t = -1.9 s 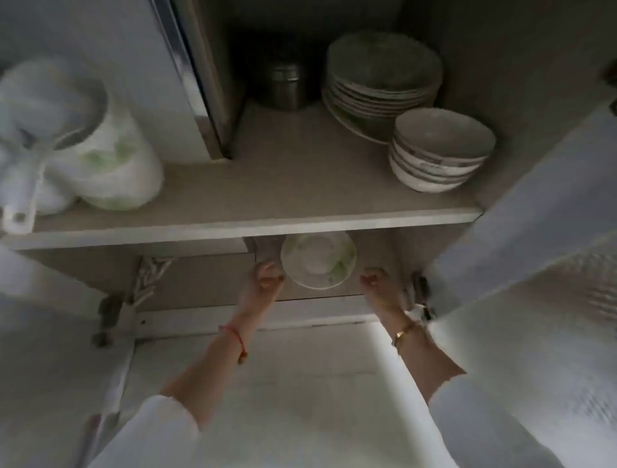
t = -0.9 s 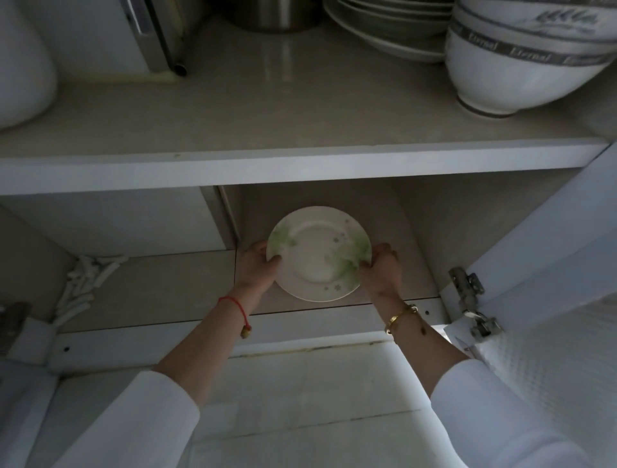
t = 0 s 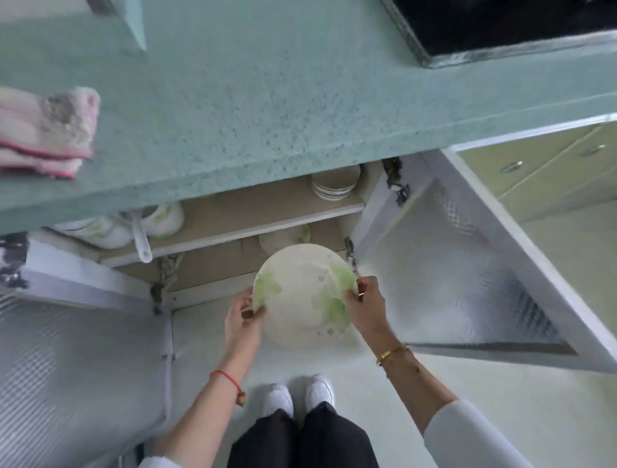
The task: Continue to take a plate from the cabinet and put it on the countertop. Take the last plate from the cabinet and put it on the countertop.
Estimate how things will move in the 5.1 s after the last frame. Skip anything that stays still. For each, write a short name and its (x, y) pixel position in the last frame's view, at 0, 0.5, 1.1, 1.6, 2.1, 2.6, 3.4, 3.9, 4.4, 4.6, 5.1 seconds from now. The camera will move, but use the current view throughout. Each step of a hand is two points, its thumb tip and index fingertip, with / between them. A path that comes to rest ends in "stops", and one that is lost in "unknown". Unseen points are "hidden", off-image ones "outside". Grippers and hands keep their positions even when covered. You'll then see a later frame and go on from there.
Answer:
white plate with green leaf pattern: (305, 295) (581, 186) hidden hidden hidden outside outside outside outside stops
left hand: (265, 310)/(259, 292) (369, 201)/(364, 134) unknown
right hand: (350, 293)/(355, 289) outside unknown

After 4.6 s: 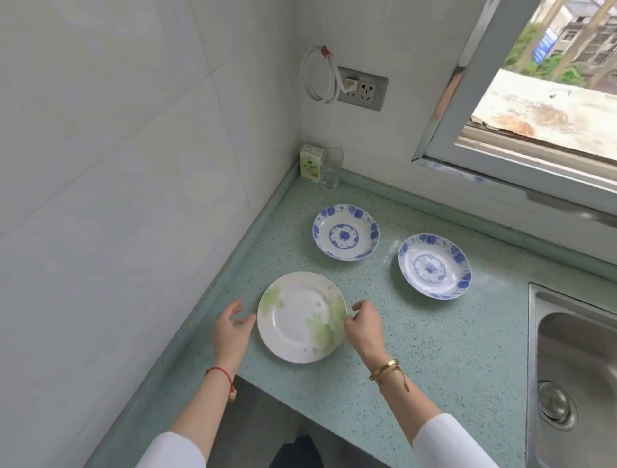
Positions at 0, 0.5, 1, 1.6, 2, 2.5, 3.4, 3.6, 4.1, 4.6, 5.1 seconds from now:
left hand: (254, 315)/(242, 300) outside unknown
right hand: (351, 317)/(353, 310) (267, 419)/(257, 416) outside unknown

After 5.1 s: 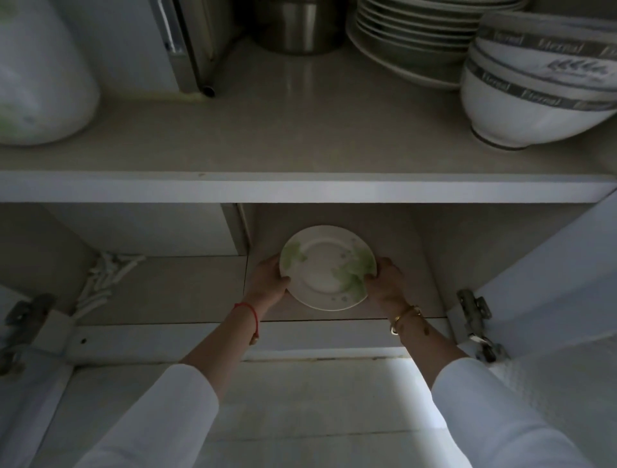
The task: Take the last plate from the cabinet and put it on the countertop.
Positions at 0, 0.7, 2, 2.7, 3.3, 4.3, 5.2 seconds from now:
white plate with green leaf pattern: (328, 267) (358, 324) hidden hidden hidden hidden hidden
left hand: (284, 283)/(293, 264) (276, 356)/(273, 311) unknown
right hand: (371, 277)/(374, 267) (420, 354)/(419, 323) unknown

